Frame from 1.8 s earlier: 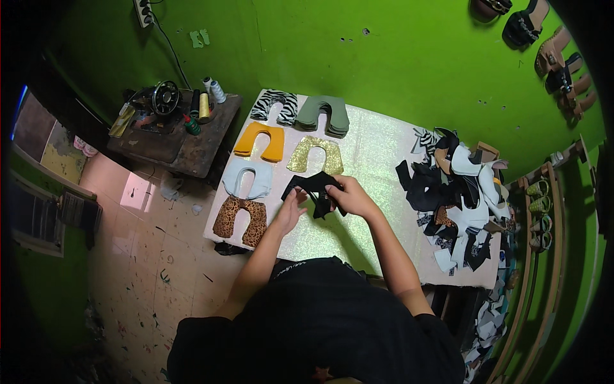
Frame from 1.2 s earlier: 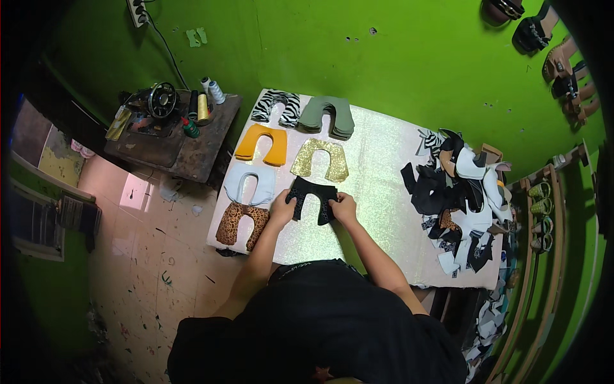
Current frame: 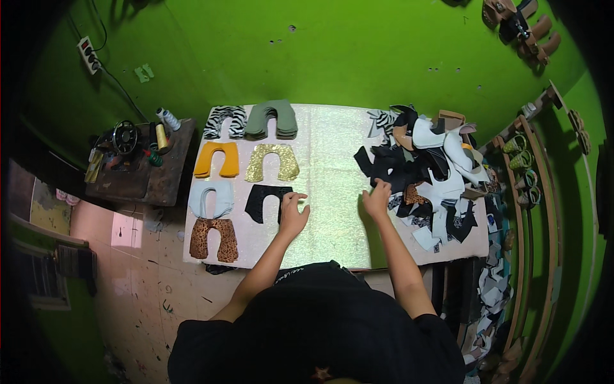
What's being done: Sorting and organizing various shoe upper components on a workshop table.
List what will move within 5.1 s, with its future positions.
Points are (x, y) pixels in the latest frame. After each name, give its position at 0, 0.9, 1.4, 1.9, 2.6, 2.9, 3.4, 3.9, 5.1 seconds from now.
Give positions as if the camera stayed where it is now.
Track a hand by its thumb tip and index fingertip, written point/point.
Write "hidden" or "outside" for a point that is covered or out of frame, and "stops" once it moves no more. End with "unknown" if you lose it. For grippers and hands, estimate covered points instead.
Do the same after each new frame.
black patterned U-shaped shoe upper: (388, 170) (384, 170) (383, 172) (384, 173) (391, 171) (347, 195) (314, 208) (284, 214) (281, 209)
left hand: (307, 207)/(304, 197) (328, 204)/(327, 196) unknown
right hand: (366, 192)/(378, 179) (392, 171)/(393, 162) (393, 175)/(393, 168) (394, 180)/(393, 171) (397, 177)/(401, 172) (348, 204)/(356, 190) (317, 224)/(319, 188) (301, 211)/(305, 208) (298, 201)/(299, 198)

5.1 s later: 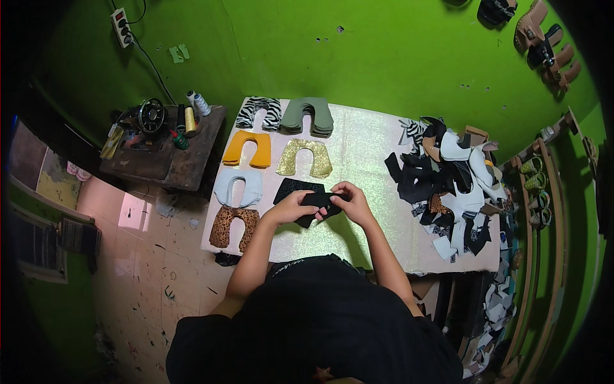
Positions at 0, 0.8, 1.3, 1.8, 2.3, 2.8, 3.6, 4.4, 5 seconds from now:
black patterned U-shaped shoe upper: (318, 204) (305, 193) (303, 192) (301, 190) (292, 190) stops
black patterned U-shaped shoe upper: hidden hidden hidden hidden (415, 178) (410, 180) (409, 176) (409, 180) (389, 207)
left hand: (319, 211)/(323, 205) (286, 195)/(286, 188) (287, 193)/(281, 181) (287, 206)/(283, 192) (346, 206)/(342, 190) (381, 203)/(381, 190) (399, 185)/(401, 169) (399, 199)/(402, 189) (385, 212)/(380, 176)
right hand: (331, 198)/(332, 195) (320, 198)/(325, 196) (324, 197)/(330, 195) (321, 203)/(328, 192) (390, 202)/(396, 192) (416, 180)/(418, 169) (416, 184)/(419, 179) (406, 183)/(399, 189) (391, 208)/(386, 208)

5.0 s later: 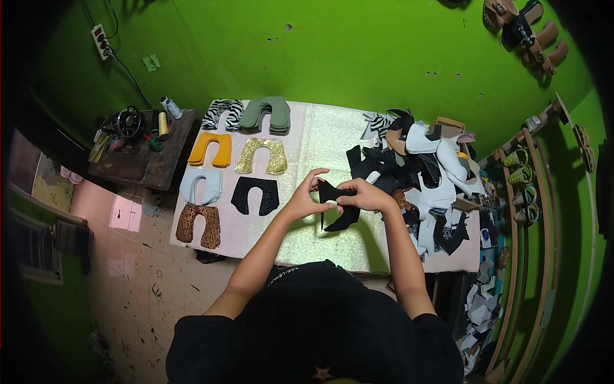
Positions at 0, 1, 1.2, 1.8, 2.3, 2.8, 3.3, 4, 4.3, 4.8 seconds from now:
black patterned U-shaped shoe upper: (337, 203) (284, 187) (283, 189) (270, 202) (260, 189) (263, 189) (259, 189) stops
left hand: (332, 208)/(328, 171) (286, 193)/(273, 172) (283, 193)/(269, 178) (266, 208)/(265, 202) (246, 191)/(248, 187) (248, 195)/(245, 186) (244, 197)/(239, 184) (287, 202)/(284, 189) (326, 204)/(326, 192) (338, 198)/(338, 188)
right hand: (339, 204)/(335, 204) (306, 195)/(307, 196) (301, 194)/(301, 195) (288, 191)/(289, 194) (278, 192)/(284, 182) (279, 192)/(284, 192) (277, 194)/(284, 186) (312, 205)/(316, 194) (366, 187)/(373, 174) (379, 178)/(383, 168)

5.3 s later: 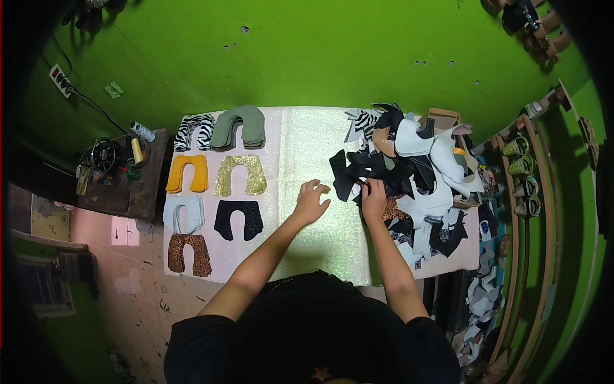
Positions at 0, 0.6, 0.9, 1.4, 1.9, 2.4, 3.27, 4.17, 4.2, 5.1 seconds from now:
black patterned U-shaped shoe upper: (353, 176) (349, 188) (343, 193) (338, 202) (339, 203) (378, 190) (342, 225) (275, 237) (276, 235) (238, 212)
left hand: (328, 202)/(328, 190) (341, 196)/(339, 194) (340, 200)/(339, 196) (340, 195)/(334, 197) (332, 192)/(336, 199) (342, 179)/(351, 188) (329, 210)/(340, 215) (279, 231)/(289, 224) (278, 231)/(288, 224) (229, 215)/(229, 209)
right hand: (366, 186)/(369, 182) (358, 187)/(360, 188) (340, 196)/(347, 190) (327, 212)/(337, 192) (340, 205)/(342, 194) (399, 197)/(397, 195) (361, 204)/(364, 198) (293, 216)/(297, 208) (291, 217)/(296, 208) (259, 207)/(265, 205)

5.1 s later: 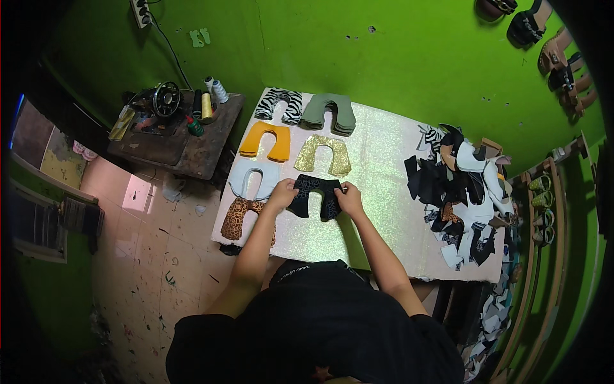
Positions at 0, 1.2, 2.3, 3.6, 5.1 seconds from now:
black patterned U-shaped shoe upper: (429, 182) (429, 182) (421, 184) (411, 204) (360, 197)
left hand: (300, 192)/(300, 187) (309, 205)/(310, 185) (400, 198)/(394, 187) (385, 179)/(390, 187) (362, 192)/(348, 170)
right hand: (334, 189)/(339, 190) (331, 204)/(344, 191) (412, 195)/(414, 190) (418, 207)/(412, 205) (367, 210)/(367, 190)

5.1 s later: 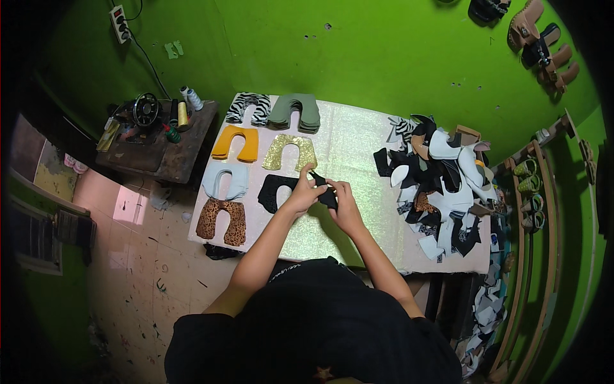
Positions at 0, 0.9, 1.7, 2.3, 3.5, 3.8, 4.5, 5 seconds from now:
black patterned U-shaped shoe upper: (323, 190) (294, 182) (288, 187) stops
black patterned U-shaped shoe upper: (386, 161) (386, 161) (386, 161) (386, 161) (386, 161) (385, 159) (416, 167) (407, 168)
black shoe upper piece: hidden hidden hidden (425, 170) (425, 170) (426, 168) (441, 168) (456, 172)
left hand: (326, 185)/(312, 165) (286, 187)/(287, 184) (273, 196)/(269, 180) (286, 203)/(284, 183) (378, 183)/(385, 171) (382, 183)/(384, 173) (419, 170)/(404, 169) (413, 157)/(413, 153)
right hand: (332, 204)/(330, 183) (319, 181)/(321, 182) (306, 199)/(316, 192) (306, 211)/(312, 193) (420, 179)/(421, 173) (432, 172)/(434, 169) (449, 167)/(450, 172) (452, 175)/(464, 172)

